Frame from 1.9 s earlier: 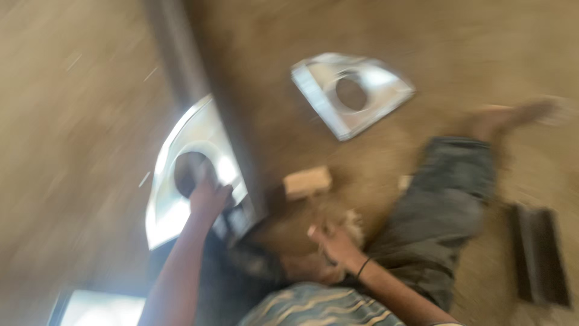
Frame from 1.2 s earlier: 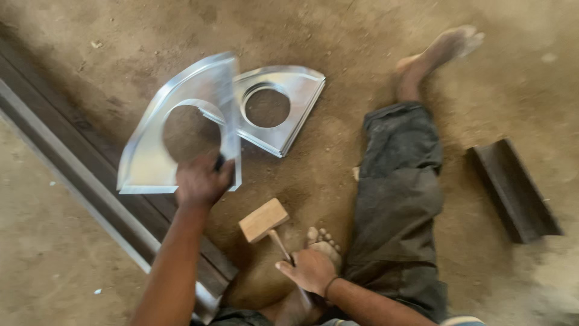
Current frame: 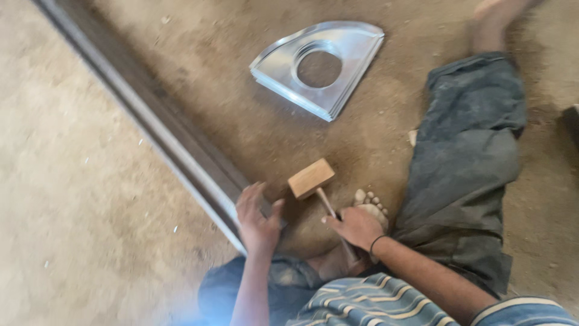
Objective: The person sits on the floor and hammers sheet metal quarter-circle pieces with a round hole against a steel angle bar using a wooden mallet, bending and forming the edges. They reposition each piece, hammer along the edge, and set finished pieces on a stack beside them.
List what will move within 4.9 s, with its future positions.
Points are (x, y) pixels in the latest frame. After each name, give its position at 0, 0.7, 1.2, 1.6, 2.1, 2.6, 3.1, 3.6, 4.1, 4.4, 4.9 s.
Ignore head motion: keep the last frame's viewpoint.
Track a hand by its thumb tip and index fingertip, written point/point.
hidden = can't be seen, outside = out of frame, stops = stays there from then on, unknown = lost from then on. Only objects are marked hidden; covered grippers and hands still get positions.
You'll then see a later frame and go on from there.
wooden mallet: (314, 183) (326, 172) (318, 177) (316, 180) (317, 180) (318, 179) (318, 178) (309, 180) stops
quarter-circle metal piece with round hole: hidden outside outside (220, 275) (226, 262) (224, 261) (222, 264) (219, 270) (241, 248) (203, 230) (177, 226)
left hand: (274, 205)/(259, 189) outside outside (260, 288)/(243, 293) (253, 273)/(243, 280) (252, 272)/(242, 278) (250, 273)/(241, 278) (247, 273)/(242, 280) (193, 314)/(194, 307) (241, 299)/(207, 272) (213, 244)/(207, 236)
right hand: (324, 220)/(344, 227) (342, 207)/(356, 210) (337, 225)/(346, 219) (332, 222)/(340, 215) (332, 211)/(340, 211) (333, 210)/(340, 210) (333, 210)/(341, 209) (273, 202)/(278, 194) (277, 204)/(280, 204) (267, 205)/(270, 213) (236, 212)/(251, 211)

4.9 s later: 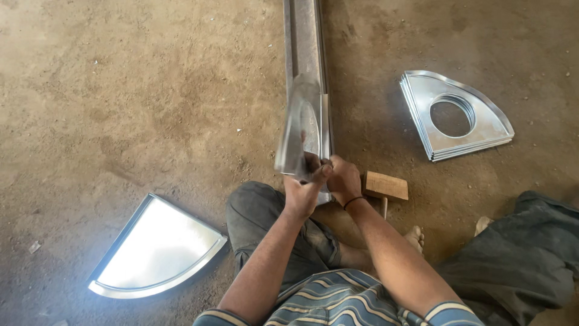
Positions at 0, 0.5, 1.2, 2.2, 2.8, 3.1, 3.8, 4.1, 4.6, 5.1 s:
wooden mallet: (386, 188) (386, 188) (386, 188) (382, 168) (466, 148) (374, 165) (367, 171) (370, 173) (366, 132) (350, 119)
quarter-circle metal piece with round hole: (305, 131) (302, 134) (302, 133) (304, 128) (301, 135) (301, 126) (298, 128) (299, 125) (301, 139) (300, 146)
left hand: (326, 167)/(314, 158) (323, 167)/(311, 152) (321, 166)/(315, 159) (323, 164)/(315, 151) (319, 160)/(313, 153) (316, 163)/(307, 147) (310, 163)/(307, 158) (312, 163)/(305, 150) (320, 171)/(309, 157) (305, 145)/(307, 139)
right hand: (324, 161)/(330, 172) (328, 158)/(332, 168) (329, 172)/(333, 178) (376, 230)/(373, 241) (408, 228)/(394, 237) (378, 223)/(373, 238) (372, 217)/(363, 237) (376, 216)/(366, 237) (342, 188)/(350, 198) (329, 181)/(335, 181)

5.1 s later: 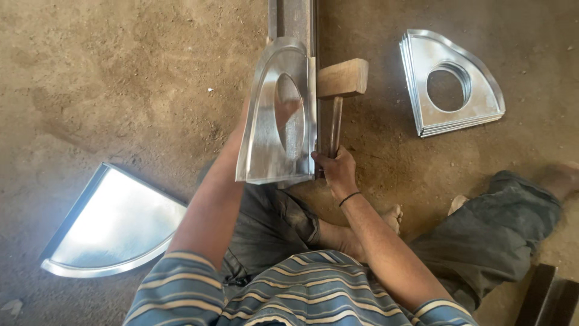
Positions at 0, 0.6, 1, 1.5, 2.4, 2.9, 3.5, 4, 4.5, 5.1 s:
wooden mallet: (342, 83) (341, 82) (339, 79) (340, 39) (381, 54) (460, 78) (345, 60) (344, 66) (357, 82) (380, 77)
quarter-circle metal piece with round hole: (282, 113) (295, 117) (291, 118) (291, 115) (287, 119) (283, 122) (285, 122) (294, 119) (284, 111) (277, 115)
left hand: (289, 112)/(291, 105) (309, 72)/(308, 72) (309, 76)/(305, 75) (306, 72)/(307, 70) (298, 82)/(298, 72) (300, 84)/(300, 79) (300, 82)/(300, 72) (303, 112)/(303, 93) (313, 184)/(305, 162) (306, 180)/(295, 152)
right hand: (314, 154)/(319, 155) (316, 154)/(322, 154) (323, 143)/(328, 151) (343, 112)/(341, 125) (377, 110)/(363, 133) (395, 112)/(370, 125) (355, 109)/(347, 132) (314, 126)/(317, 132) (341, 140)/(339, 152) (376, 158)/(361, 173)

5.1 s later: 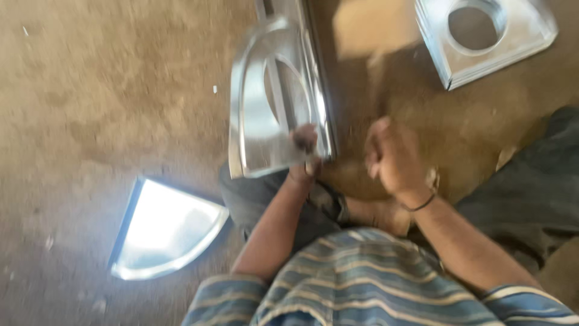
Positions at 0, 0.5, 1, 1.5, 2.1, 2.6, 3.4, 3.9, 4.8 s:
wooden mallet: (375, 30) (497, 79) (391, 96) (383, 103) (425, 111) (429, 116) (423, 64) (463, 67) (463, 31)
quarter-circle metal piece with round hole: (278, 100) (277, 102) (273, 99) (271, 95) (269, 92) (269, 91) (274, 91) (276, 98) (273, 108)
left hand: (321, 161)/(305, 134) (317, 155)/(308, 139) (312, 157)/(302, 142) (310, 154)/(303, 138) (310, 140)/(308, 127) (306, 128)/(305, 128) (318, 145)/(307, 132) (302, 139)/(307, 129) (315, 154)/(308, 146)
right hand: (389, 124)/(376, 143) (425, 143)/(398, 158) (389, 169)/(379, 183) (391, 156)/(383, 170) (384, 168)/(378, 178) (393, 167)/(381, 183) (411, 127)/(398, 143) (400, 128)/(384, 144) (405, 95)/(387, 113)

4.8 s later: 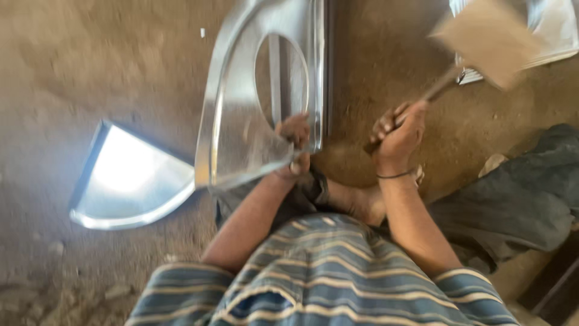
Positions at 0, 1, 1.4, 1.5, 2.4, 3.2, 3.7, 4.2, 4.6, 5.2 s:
wooden mallet: (484, 45) (399, 9) outside outside (463, 78) (402, 92) (372, 105) (365, 107) (428, 80) (434, 43)
quarter-circle metal piece with round hole: (268, 91) (270, 88) (267, 85) (268, 88) (270, 69) (268, 43) (268, 37) (270, 40) (273, 69) (273, 99)
left hand: (305, 150)/(299, 136) (311, 158)/(300, 142) (307, 158)/(296, 143) (310, 155)/(297, 140) (309, 116)/(302, 110) (303, 107)/(295, 96) (298, 101)/(297, 93) (297, 111)/(296, 98) (305, 125)/(301, 110) (312, 165)/(301, 146)
right hand: (408, 100)/(385, 114) (384, 73)/(369, 90) (391, 57)/(373, 78) (393, 55)/(375, 76) (390, 121)/(373, 137) (368, 147)/(358, 163) (358, 157)/(351, 167) (349, 158)/(349, 168) (367, 134)/(359, 147) (371, 95)/(363, 108)

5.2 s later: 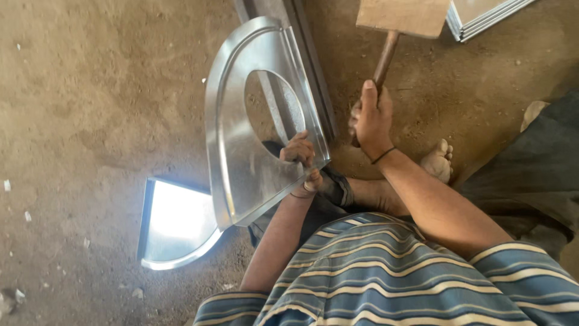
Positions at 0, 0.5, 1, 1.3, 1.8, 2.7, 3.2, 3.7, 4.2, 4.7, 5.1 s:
wooden mallet: (401, 18) (345, 42) (376, 71) (376, 71) (376, 71) (379, 71) (376, 72) outside outside outside (455, 2)
quarter-circle metal piece with round hole: (264, 122) (264, 120) (263, 125) (259, 124) (252, 136) (288, 103) (285, 103) (286, 100) (280, 103) (284, 107) (285, 109)
left hand: (316, 171)/(305, 157) (317, 177)/(303, 159) (192, 160)/(251, 124) (228, 181)/(261, 148) (230, 71)/(235, 51) (271, 27)/(286, 33) (268, 29)/(287, 33) (270, 27)/(285, 29) (269, 30)/(283, 35) (281, 38)/(289, 32) (279, 38)/(288, 33)
right hand: (361, 87)/(359, 102) (348, 99)/(352, 113) (357, 150)/(347, 166) (334, 154)/(304, 177) (322, 151)/(316, 149) (383, 138)/(398, 120) (379, 141)/(384, 134) (433, 127)/(421, 126) (430, 108)/(414, 119) (448, 89)/(422, 107) (383, 93)/(376, 115)

